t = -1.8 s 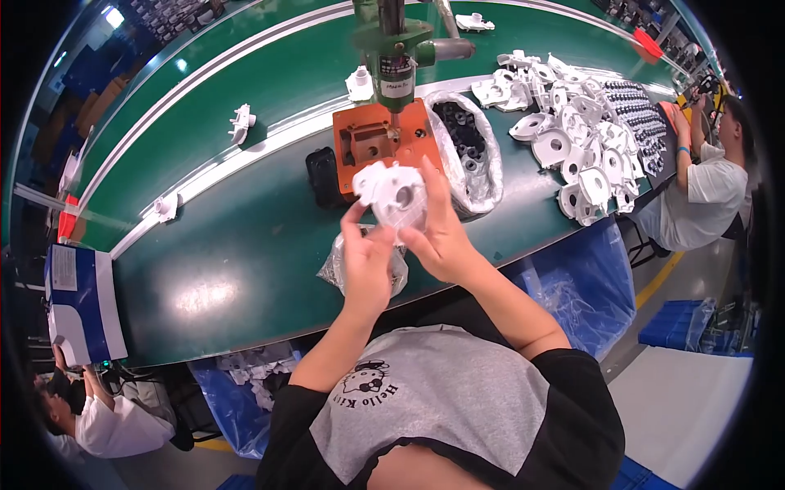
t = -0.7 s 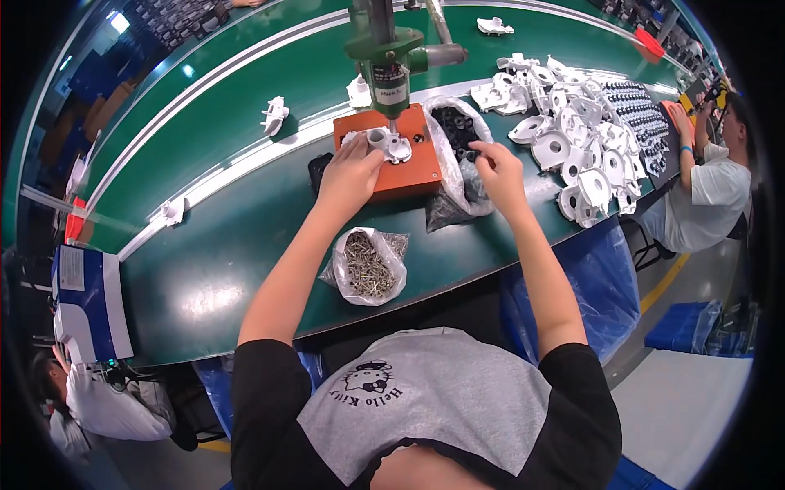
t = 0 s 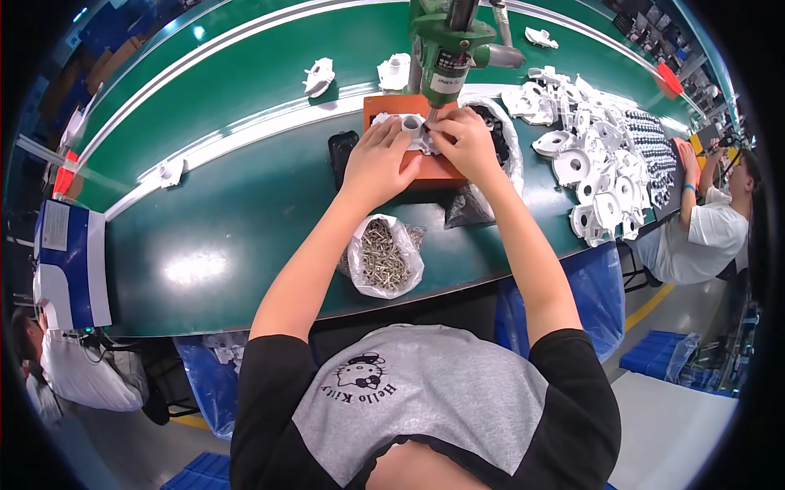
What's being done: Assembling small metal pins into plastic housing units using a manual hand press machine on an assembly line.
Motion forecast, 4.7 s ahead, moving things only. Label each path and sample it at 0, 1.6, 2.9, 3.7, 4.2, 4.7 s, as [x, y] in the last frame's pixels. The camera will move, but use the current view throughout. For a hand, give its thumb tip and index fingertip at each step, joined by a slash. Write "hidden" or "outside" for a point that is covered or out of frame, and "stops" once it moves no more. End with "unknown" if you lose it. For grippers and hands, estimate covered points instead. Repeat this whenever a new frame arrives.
press lever with red knob: [502, 21] [502, 21] [502, 21] [502, 21] [529, 39] [582, 82]
small metal pin: hidden [379, 249] [430, 122] [428, 116] [428, 116] hidden
left hand: [415, 157]/[404, 131] [405, 146]/[405, 133] [405, 148]/[406, 132] [411, 147]/[408, 130] [403, 144]/[402, 128] [408, 148]/[409, 125]
right hand: [433, 133]/[433, 127] [389, 253]/[392, 249] [441, 122]/[441, 122] [464, 64]/[460, 63] unknown

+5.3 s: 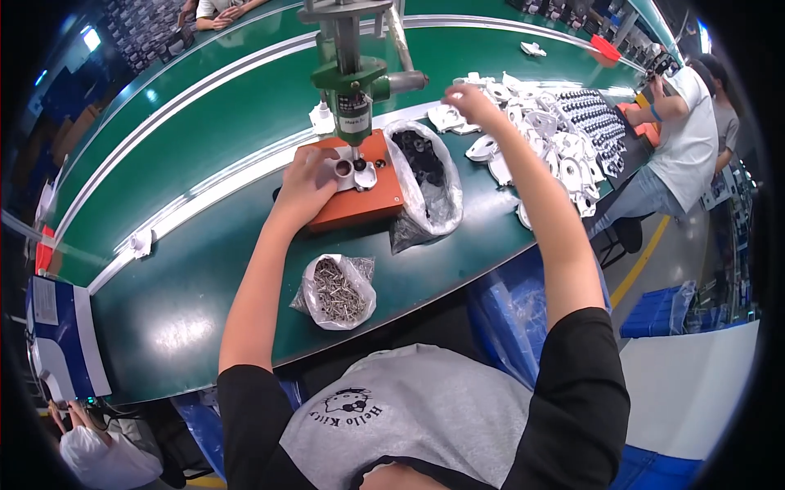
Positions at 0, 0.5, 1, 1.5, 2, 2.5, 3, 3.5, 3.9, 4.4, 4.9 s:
white plastic housing assembly: [350, 170] [205, 154] [258, 105] stops
white plastic housing base: [142, 243] [142, 243] [149, 227] [151, 224] [358, 251] [339, 242] [306, 241] [334, 185] [340, 168] [325, 169] [323, 165]
white plastic housing cover: hidden [459, 103] [468, 117] [454, 193] [354, 264] [362, 256] [334, 241] [353, 182] [362, 168] stops
small black plastic ring: hidden hidden hidden hidden hidden hidden hidden hidden [434, 209] [427, 170] [372, 156]
left hand: [333, 178]/[330, 156] [236, 147]/[225, 140] [165, 226]/[157, 219] [151, 225]/[148, 228] [340, 274]/[325, 249] [343, 265]/[333, 249] [318, 264]/[305, 243] [335, 213]/[330, 194] [337, 184]/[335, 177] [340, 190]/[341, 182] [346, 188]/[344, 169]
right hand: [440, 99]/[442, 94] [433, 120]/[447, 105] [467, 132]/[471, 104] [464, 188]/[456, 166] [352, 291]/[346, 226] [359, 285]/[354, 228] [333, 277]/[335, 212] [436, 201]/[437, 188] [427, 214]/[429, 210] [424, 173]/[425, 172] [377, 152]/[378, 145]

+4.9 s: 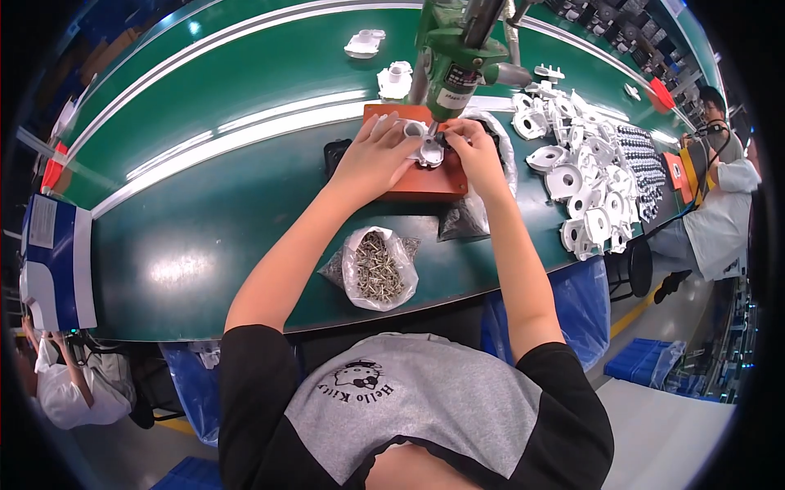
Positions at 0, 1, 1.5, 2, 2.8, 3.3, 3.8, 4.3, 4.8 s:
white plastic housing base: [415, 134] [394, 156] [399, 162] [403, 157] [397, 154] [381, 151] [403, 146] [446, 155] [450, 153]
white plastic housing cover: [429, 151] [410, 170] [416, 177] [414, 170] [412, 169] [394, 167] [420, 164] [462, 169] [466, 167]
press lever with red knob: [512, 37] [512, 37] [512, 37] [512, 37] [512, 37] [512, 32] [531, 73] [551, 134] [607, 148]
small black plastic ring: [439, 135] [424, 143] stops
small metal pin: hidden hidden [366, 266] [423, 164] [427, 140] [430, 136] [430, 136] hidden hidden
left hand: [407, 161]/[411, 141] [401, 160]/[407, 149] [402, 158]/[406, 148] [403, 160]/[409, 147] [400, 159]/[407, 148] [404, 161]/[407, 152] [427, 169]/[425, 147] [409, 167]/[398, 138] [412, 163]/[395, 115]
right hand: [446, 133]/[446, 126] [409, 208]/[413, 203] [375, 267]/[373, 259] [432, 159]/[434, 156] [432, 139]/[440, 116] outside unknown

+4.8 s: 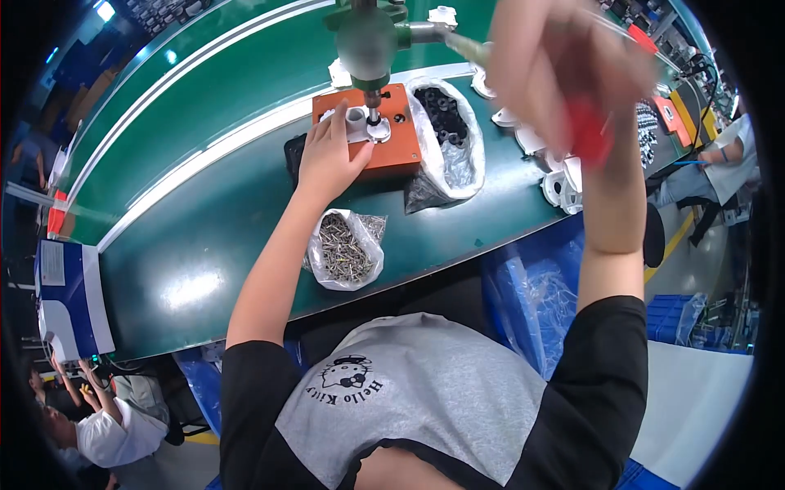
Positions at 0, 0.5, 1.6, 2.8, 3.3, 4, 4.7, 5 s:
white plastic housing base: [356, 120] [373, 104] [290, 5] stops
white plastic housing cover: [378, 130] [396, 117] [287, 7] stops
white plastic housing unit: [340, 73] [340, 73] [338, 81] [469, 26] stops
press lever with red knob: [472, 50] outside stops
left hand: [369, 144]/[344, 101] [361, 140]/[344, 108] [328, 69]/[331, 83] [319, 61]/[328, 56] [185, 248]/[192, 242] [200, 275]/[205, 274] stops
right hand: [587, 141]/[490, 165] [490, 14]/[476, 7] [481, 219]/[480, 217] [474, 218]/[474, 215] [469, 217]/[468, 210] outside outside outside

